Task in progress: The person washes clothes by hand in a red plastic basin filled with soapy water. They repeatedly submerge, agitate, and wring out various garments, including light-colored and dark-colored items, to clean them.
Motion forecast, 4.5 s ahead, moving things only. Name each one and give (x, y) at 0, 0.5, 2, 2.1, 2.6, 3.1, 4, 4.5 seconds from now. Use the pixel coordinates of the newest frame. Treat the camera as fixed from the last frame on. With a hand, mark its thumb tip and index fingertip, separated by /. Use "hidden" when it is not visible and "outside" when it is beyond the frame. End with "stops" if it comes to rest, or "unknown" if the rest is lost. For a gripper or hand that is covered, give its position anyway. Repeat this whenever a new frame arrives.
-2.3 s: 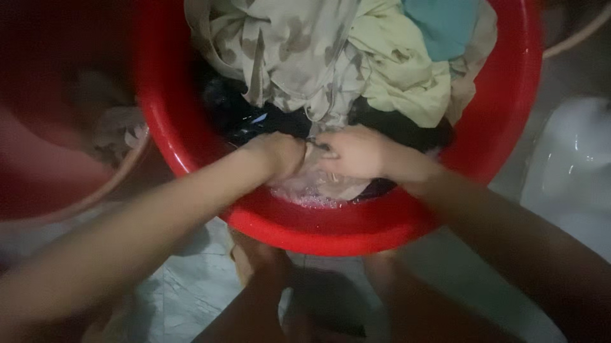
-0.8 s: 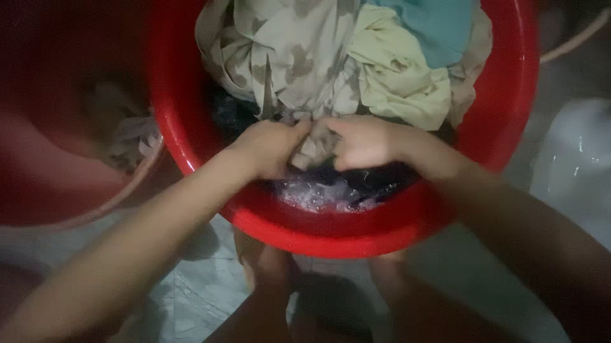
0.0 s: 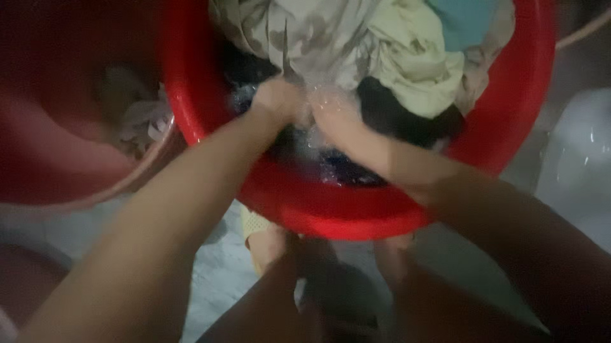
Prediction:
beige bra: (307, 119) (322, 140) (325, 165) (326, 148) (333, 116) (329, 111) (322, 137) (348, 103)
left hand: (295, 106)/(290, 102) (295, 151)/(299, 125) (358, 85)/(361, 118) (347, 74)/(369, 99) (285, 103)/(282, 113) (317, 138)/(311, 113) (290, 132)/(277, 92) (277, 90)/(284, 74)
right hand: (321, 108)/(318, 96) (335, 144)/(326, 124) (328, 192)/(319, 163) (316, 174)/(318, 145) (390, 103)/(388, 80) (347, 119)/(355, 102) (338, 150)/(345, 124) (408, 92)/(394, 69)

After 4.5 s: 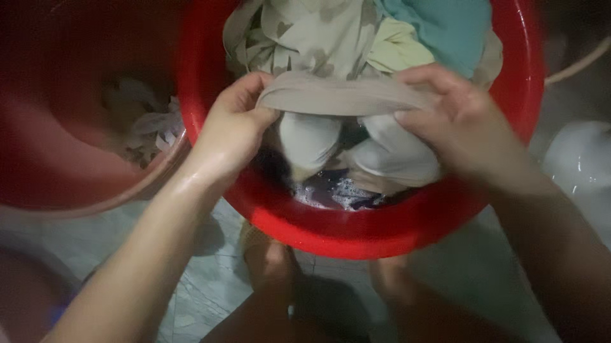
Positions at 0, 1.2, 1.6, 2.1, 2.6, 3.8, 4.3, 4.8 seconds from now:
beige bra: (346, 124) (319, 156) (332, 186) (314, 152) (329, 182) (350, 134) (326, 146) (327, 151)
left hand: (280, 108)/(287, 94) (295, 180)/(302, 162) (295, 213)/(320, 195) (297, 149)/(305, 139) (311, 169)/(324, 161) (323, 128)/(346, 125) (316, 110)/(372, 116) (300, 103)/(376, 120)
right hand: (401, 117)/(389, 95) (321, 166)/(318, 146) (364, 206)/(338, 179) (315, 141)/(311, 147) (341, 183)/(342, 161) (351, 148)/(363, 121) (325, 214)/(329, 198) (326, 217)/(305, 190)

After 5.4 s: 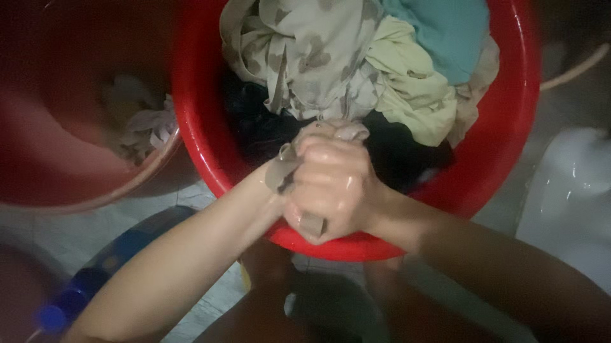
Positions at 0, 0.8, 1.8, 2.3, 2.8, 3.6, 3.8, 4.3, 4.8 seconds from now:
beige bra: (315, 171) (322, 159) (346, 129) (324, 136) (321, 150) (322, 181) (333, 185) (316, 154) (316, 150)
left hand: (344, 119)/(365, 140) (292, 140)/(282, 136) (292, 122)/(288, 126) (207, 114)/(188, 94) (295, 189)/(313, 165) (313, 184)/(312, 177) (294, 202)/(306, 179) (285, 163)/(301, 138) (289, 150)/(293, 137)
right hand: (290, 202)/(307, 197) (362, 166)/(362, 161) (417, 133)/(409, 115) (458, 138)/(452, 126) (340, 198)/(335, 172) (338, 203)/(342, 185) (354, 223)/(348, 200) (320, 172)/(319, 150) (329, 175)/(323, 140)

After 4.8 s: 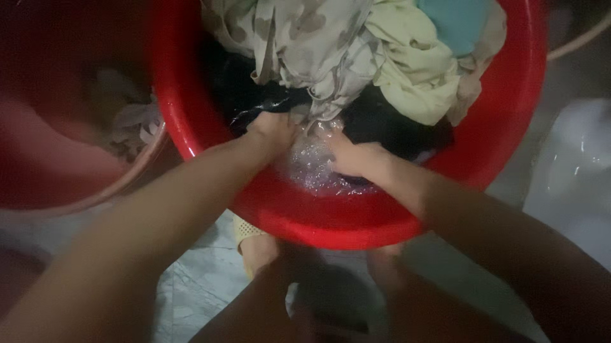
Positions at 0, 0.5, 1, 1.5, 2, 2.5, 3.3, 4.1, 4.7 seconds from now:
left hand: (284, 143)/(288, 128) (284, 141)/(299, 116) (285, 137)/(294, 119) (282, 141)/(286, 127) (277, 144)/(280, 125) (298, 135)/(303, 111) (296, 131)/(294, 132) (285, 144)/(298, 128) (296, 145)/(300, 128)
right hand: (327, 166)/(319, 130) (323, 166)/(319, 127) (317, 161)/(310, 126) (322, 161)/(316, 125) (322, 162)/(317, 126) (322, 159)/(315, 125) (328, 148)/(322, 130) (317, 155)/(321, 135) (327, 155)/(324, 138)

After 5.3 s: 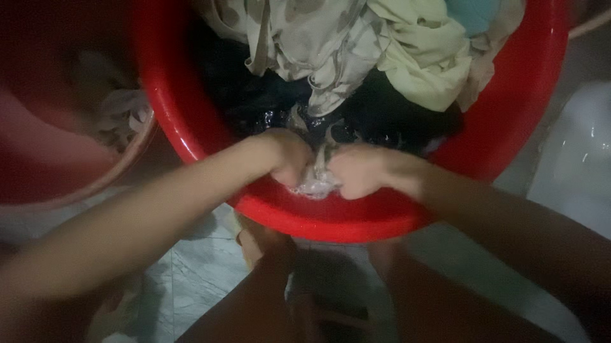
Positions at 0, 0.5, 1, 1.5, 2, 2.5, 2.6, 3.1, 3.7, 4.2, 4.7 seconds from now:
beige bra: (318, 173) (352, 136) (306, 203) (312, 185) (327, 139) (306, 144) (308, 148) (315, 157) (318, 153) (310, 129) (338, 164)
left hand: (283, 184)/(289, 179) (299, 89)/(350, 101) (347, 113)/(361, 155) (338, 154)/(354, 161) (266, 109)/(272, 102) (289, 184)/(299, 143) (286, 167)/(301, 131) (293, 159)/(291, 135) (285, 188)/(289, 154) (298, 140)/(296, 124) (301, 193)/(296, 177)
right hand: (346, 191)/(328, 176) (369, 164)/(376, 104) (283, 239)/(293, 207) (306, 197)/(303, 171) (390, 132)/(403, 129) (339, 195)/(320, 136) (328, 177)/(318, 135) (325, 164)/(335, 152) (345, 208)/(336, 166) (328, 136)/(326, 131) (345, 146)/(343, 147)

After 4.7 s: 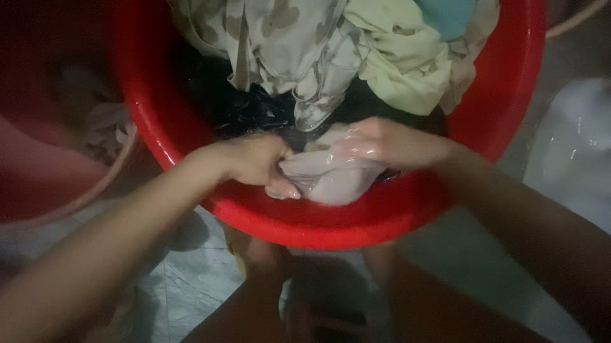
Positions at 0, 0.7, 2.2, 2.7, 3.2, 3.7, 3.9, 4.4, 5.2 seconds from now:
beige bra: (329, 170) (355, 141) (333, 117) (366, 113) (372, 73) (319, 130) (315, 133) (311, 143) (304, 170)
left hand: (294, 200)/(289, 183) (341, 193)/(357, 191) (305, 97)/(328, 83) (311, 39)/(351, 42) (286, 56)/(341, 40) (321, 79)/(352, 110) (342, 89)/(349, 109) (309, 105)/(331, 116) (321, 114)/(322, 150)
right hand: (335, 152)/(334, 153) (426, 35)/(434, 47) (336, 130)/(340, 107) (393, 60)/(350, 45) (407, 26)/outside (276, 224)/(262, 214) (259, 236)/(294, 213) (284, 206)/(273, 188) (263, 245)/(277, 244)

